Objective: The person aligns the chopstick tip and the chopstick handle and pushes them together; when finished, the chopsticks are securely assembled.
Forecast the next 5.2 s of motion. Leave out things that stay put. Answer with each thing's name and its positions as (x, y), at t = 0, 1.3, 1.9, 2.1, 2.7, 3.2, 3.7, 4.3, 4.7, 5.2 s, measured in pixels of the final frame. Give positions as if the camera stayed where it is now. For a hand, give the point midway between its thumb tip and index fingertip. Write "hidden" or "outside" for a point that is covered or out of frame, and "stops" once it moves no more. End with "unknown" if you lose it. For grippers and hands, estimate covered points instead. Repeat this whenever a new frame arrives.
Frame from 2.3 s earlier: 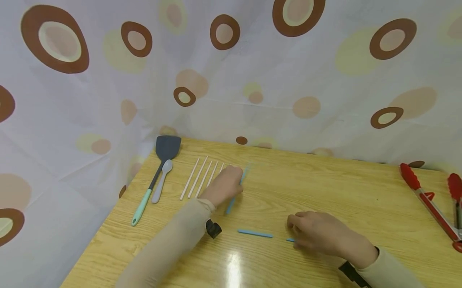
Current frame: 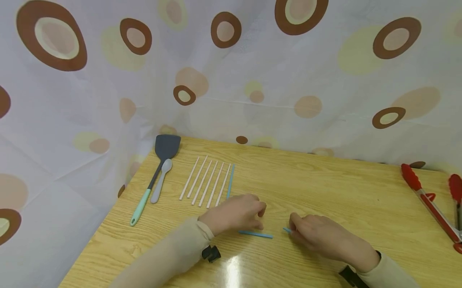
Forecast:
blue chopstick handle: (256, 234) (268, 209) (268, 206) (268, 206) (273, 204) (276, 206) (276, 204) (272, 202) (271, 201) (268, 201)
thin blue chopstick tip: (290, 232) (289, 212) (289, 210) (288, 209) (290, 207) (290, 208) (286, 206) (283, 203) (281, 203) (275, 194)
left hand: (264, 220) (264, 209) (262, 206) (263, 205) (267, 202) (270, 204) (271, 202) (266, 200) stops
right hand: (295, 229) (293, 213) (294, 210) (291, 209) (296, 207) (294, 207) (293, 206) (288, 201) (289, 201) (282, 192)

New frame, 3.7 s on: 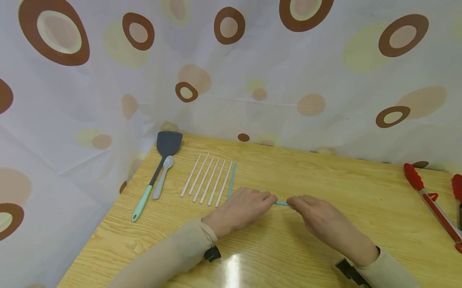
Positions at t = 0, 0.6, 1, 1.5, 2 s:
blue chopstick handle: (278, 202) (274, 200) (273, 199) (269, 199) (255, 195)
thin blue chopstick tip: (288, 205) (285, 201) (283, 201) (277, 193) (260, 181)
left hand: (272, 200) (267, 198) (267, 202) (269, 202) (258, 197)
right hand: (295, 205) (289, 199) (291, 199) (284, 191) (271, 177)

